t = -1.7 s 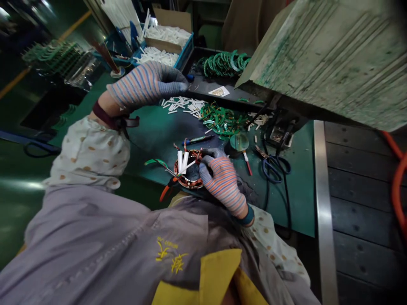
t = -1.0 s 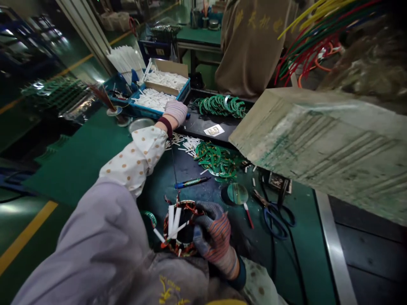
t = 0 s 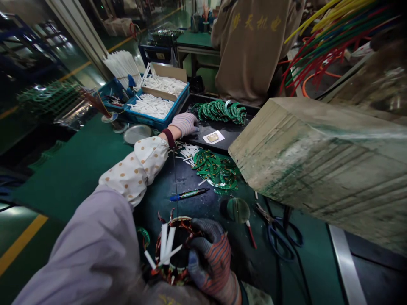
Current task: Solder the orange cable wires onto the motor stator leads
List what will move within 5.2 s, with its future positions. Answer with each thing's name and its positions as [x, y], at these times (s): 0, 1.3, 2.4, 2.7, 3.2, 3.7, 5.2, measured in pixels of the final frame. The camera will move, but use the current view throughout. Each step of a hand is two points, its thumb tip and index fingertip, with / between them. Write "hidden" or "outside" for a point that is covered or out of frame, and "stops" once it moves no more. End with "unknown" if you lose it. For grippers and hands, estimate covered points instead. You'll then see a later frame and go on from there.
left hand: [201, 131]/[194, 129] [196, 125]/[193, 123] [197, 123]/[199, 121] [200, 136]/[197, 132] [199, 122]/[195, 122] [192, 128]/[190, 126] unknown
right hand: [190, 256]/[185, 246] [196, 252]/[189, 248] [194, 252]/[187, 246] [195, 252]/[187, 246] [195, 252]/[188, 247] [195, 253]/[187, 249] [188, 246]/[185, 235]

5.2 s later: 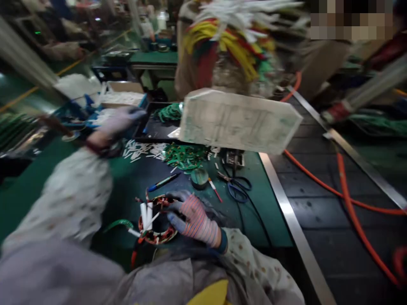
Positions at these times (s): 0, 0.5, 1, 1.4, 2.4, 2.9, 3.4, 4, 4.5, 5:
motor stator with orange cable: [157, 220] [141, 207] [81, 189] [86, 189] stops
motor stator with orange cable: hidden [292, 91] [292, 91] [292, 91] [286, 101] [343, 178] [367, 232] [203, 222] stops
right hand: [168, 219]/[166, 213] [146, 230]/[142, 199] [129, 224]/[125, 214] [260, 201]/[250, 196] [276, 109]/[283, 101] [317, 186]/[332, 166] [365, 213]/[360, 195] [205, 241]/[199, 223] [237, 231]/[230, 221] [264, 215]/[256, 208]

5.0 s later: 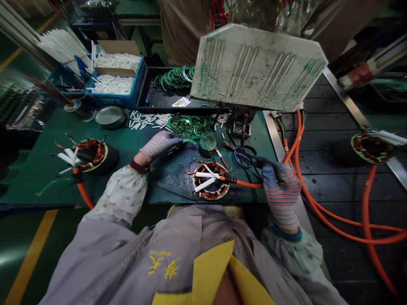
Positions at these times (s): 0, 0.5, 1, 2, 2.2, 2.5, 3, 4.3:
left hand: [183, 139]/[179, 144] [205, 131]/[206, 130] [205, 134]/[207, 131] [236, 168]/[224, 166] [239, 163]/[228, 161] [228, 147]/[223, 147] [222, 143]/[219, 145] [195, 193]/[194, 192]
right hand: [268, 171]/[260, 167] [206, 143]/[215, 143] [205, 149]/[211, 143] [232, 179]/[228, 174] [231, 176]/[223, 168] [218, 161]/[215, 161] [216, 157]/[219, 161] [225, 161]/[225, 163]

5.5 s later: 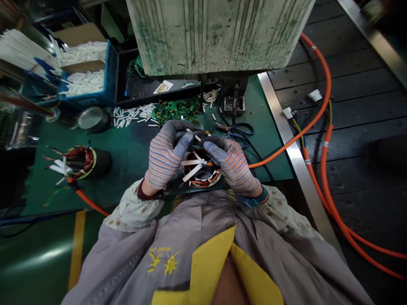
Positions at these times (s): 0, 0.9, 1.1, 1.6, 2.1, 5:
motor stator with orange cable: [202, 168] [204, 168] [205, 168] [206, 169] [207, 169] [189, 166]
black soldering iron: [235, 100] [235, 100] [235, 100] [235, 100] [235, 100] [248, 97]
left hand: [197, 131]/[192, 130] [201, 136]/[195, 132] [201, 134]/[195, 133] [208, 133]/[194, 132] [209, 133]/[196, 131] [198, 141]/[197, 143]
right hand: [197, 143]/[200, 146] [199, 141]/[201, 146] [199, 141]/[202, 147] [205, 144]/[206, 151] [207, 143]/[208, 150] [254, 85]/[236, 114]

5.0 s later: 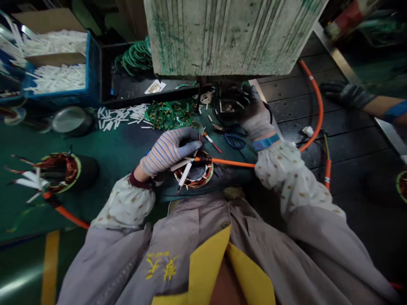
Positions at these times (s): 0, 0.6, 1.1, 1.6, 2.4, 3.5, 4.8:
black soldering iron: [245, 100] [212, 144] [228, 163] [232, 168] hidden [211, 140] [235, 165]
left hand: [204, 143]/[199, 145] [199, 140]/[193, 139] [194, 137]/[192, 136] [191, 140]/[190, 137] [192, 139]/[188, 138] [195, 136]/[191, 136] [190, 136]/[187, 136]
right hand: [252, 88]/[233, 116] [205, 147]/[197, 134] [216, 158]/[210, 155] [218, 165]/[209, 162] unknown

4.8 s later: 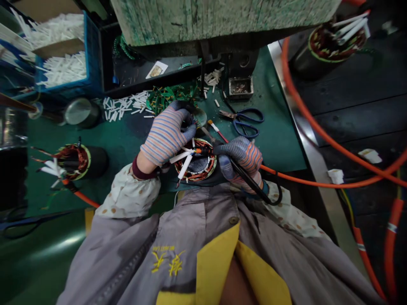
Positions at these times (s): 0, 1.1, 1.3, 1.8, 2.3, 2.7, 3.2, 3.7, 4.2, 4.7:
black soldering iron: [233, 161] [211, 131] [213, 133] [234, 158] [235, 156] [232, 152] [236, 154] [235, 147] [214, 136] [231, 148]
right hand: [218, 156]/[210, 153] [203, 130]/[199, 119] [206, 132]/[200, 123] [219, 149]/[212, 149] [220, 149]/[213, 146] [219, 145]/[212, 143] [221, 145]/[214, 145] [221, 139]/[212, 136] [208, 133]/[198, 122] [215, 140]/[207, 136]

